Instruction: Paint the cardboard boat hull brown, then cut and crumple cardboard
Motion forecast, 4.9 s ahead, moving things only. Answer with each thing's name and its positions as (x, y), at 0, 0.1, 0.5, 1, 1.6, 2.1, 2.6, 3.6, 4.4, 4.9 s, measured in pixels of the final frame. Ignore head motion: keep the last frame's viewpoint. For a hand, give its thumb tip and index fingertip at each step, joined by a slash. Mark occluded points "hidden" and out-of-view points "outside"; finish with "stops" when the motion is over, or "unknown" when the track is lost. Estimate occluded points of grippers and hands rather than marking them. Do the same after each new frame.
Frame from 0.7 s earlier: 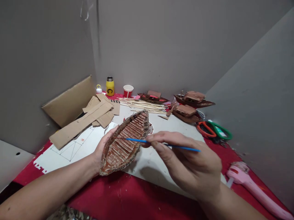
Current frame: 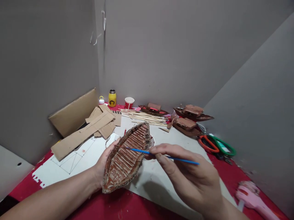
cardboard boat hull: (126, 157) (127, 157) (126, 156) (128, 157) (127, 155) (128, 158) (127, 159) (125, 148) (122, 148) (121, 146)
blue paintbrush: (161, 156) (166, 149) (172, 159) (155, 158) (167, 150) (168, 153) (166, 152) hidden outside outside
left hand: (124, 139)/(135, 147) (123, 139)/(135, 147) (123, 137)/(140, 145) (122, 139)/(138, 146) (120, 138)/(136, 145) (124, 140)/(138, 149) (124, 140)/(140, 150) (118, 134)/(137, 141) (114, 134)/(129, 140) (113, 132)/(123, 135)
right hand: (159, 156)/(153, 150) (161, 152)/(156, 146) (165, 160)/(161, 157) (153, 157)/(148, 157) (164, 148)/(160, 148) (161, 151)/(157, 150) (159, 151)/(157, 148) unknown

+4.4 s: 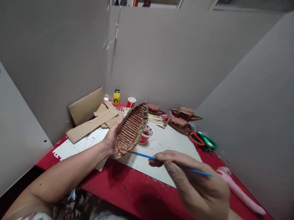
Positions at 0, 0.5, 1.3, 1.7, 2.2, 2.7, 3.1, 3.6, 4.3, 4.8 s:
cardboard boat hull: (131, 130) (130, 129) (131, 128) (134, 129) (133, 128) (133, 128) (130, 129) (130, 131) (129, 134) (134, 122)
blue paintbrush: (169, 163) (170, 161) (183, 136) (179, 134) (180, 143) (166, 135) (181, 126) (169, 106) (154, 107) (155, 103)
left hand: (124, 120)/(137, 123) (124, 118)/(132, 121) (126, 117)/(133, 120) (128, 118)/(134, 122) (128, 119)/(131, 123) (127, 119)/(132, 126) (124, 117)/(132, 120) (128, 119)/(139, 127) (132, 122)/(146, 135) (130, 121)/(144, 132)
right hand: (164, 163)/(159, 159) (165, 162)/(161, 162) (178, 139)/(175, 135) (171, 134)/(168, 135) (172, 143)/(170, 141) (159, 139)/(156, 140) (173, 126)/(172, 122) (168, 105)/(164, 106) (159, 133)/(145, 103) (162, 122)/(150, 99)

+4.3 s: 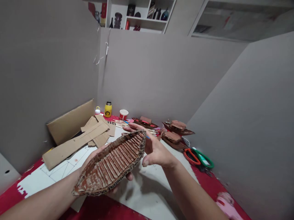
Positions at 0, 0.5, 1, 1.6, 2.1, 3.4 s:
cardboard boat hull: (112, 164) (117, 150) (120, 138) (115, 146) (102, 132) (107, 150)
blue paintbrush: (140, 131) (140, 127) (145, 126) (144, 137) (154, 133) (145, 147)
left hand: (117, 147)/(131, 165) (113, 147)/(129, 161) (108, 154)/(110, 138) (108, 162)/(106, 151) (89, 128)/(92, 125) (103, 138)/(113, 137)
right hand: (145, 166)/(131, 124) (147, 154)/(137, 121) (140, 149)/(144, 122) (136, 162)/(141, 135) (145, 142)/(149, 129) (144, 144)/(142, 149)

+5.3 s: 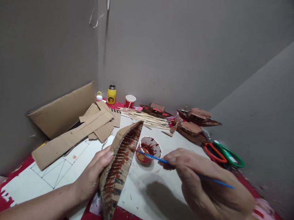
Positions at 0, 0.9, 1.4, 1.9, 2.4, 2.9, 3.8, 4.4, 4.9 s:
blue paintbrush: (182, 169) (189, 183) (201, 181) (178, 160) (166, 148) (170, 146) (232, 164) (195, 146) (198, 160)
right hand: (175, 166)/(171, 169) (183, 173)/(174, 177) (190, 177)/(182, 174) unknown

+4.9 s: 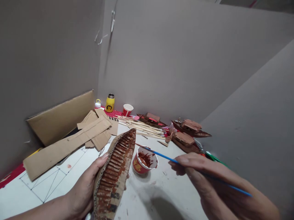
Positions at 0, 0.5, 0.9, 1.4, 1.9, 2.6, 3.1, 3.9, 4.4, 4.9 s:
blue paintbrush: (192, 169) (176, 187) (175, 185) (176, 194) (214, 164) (171, 157) (166, 158) (218, 172) (182, 168) (188, 170)
left hand: (112, 155)/(122, 158) (114, 157)/(121, 161) (114, 157)/(122, 164) (113, 155)/(124, 168) (112, 155)/(122, 162) (113, 156)/(121, 155) (110, 154)/(120, 158) (112, 153)/(121, 154) (112, 155)/(120, 158) (110, 155)/(118, 159)
right hand: (185, 173)/(181, 163) (178, 188)/(170, 186) (172, 185)/(167, 181) (173, 190)/(166, 188) (206, 163)/(200, 162) (170, 156)/(167, 158) (165, 159)/(164, 160) (209, 170)/(205, 165) (180, 169)/(173, 165) (181, 170)/(174, 165)

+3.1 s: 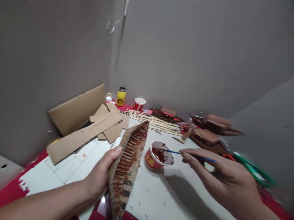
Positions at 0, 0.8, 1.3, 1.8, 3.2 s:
blue paintbrush: (185, 155) (261, 177) (209, 168) (217, 171) (244, 168)
right hand: (185, 156)/(183, 157) (248, 174)/(241, 168) (207, 169)/(197, 164) (207, 170)/(198, 163) (242, 163)/(229, 162)

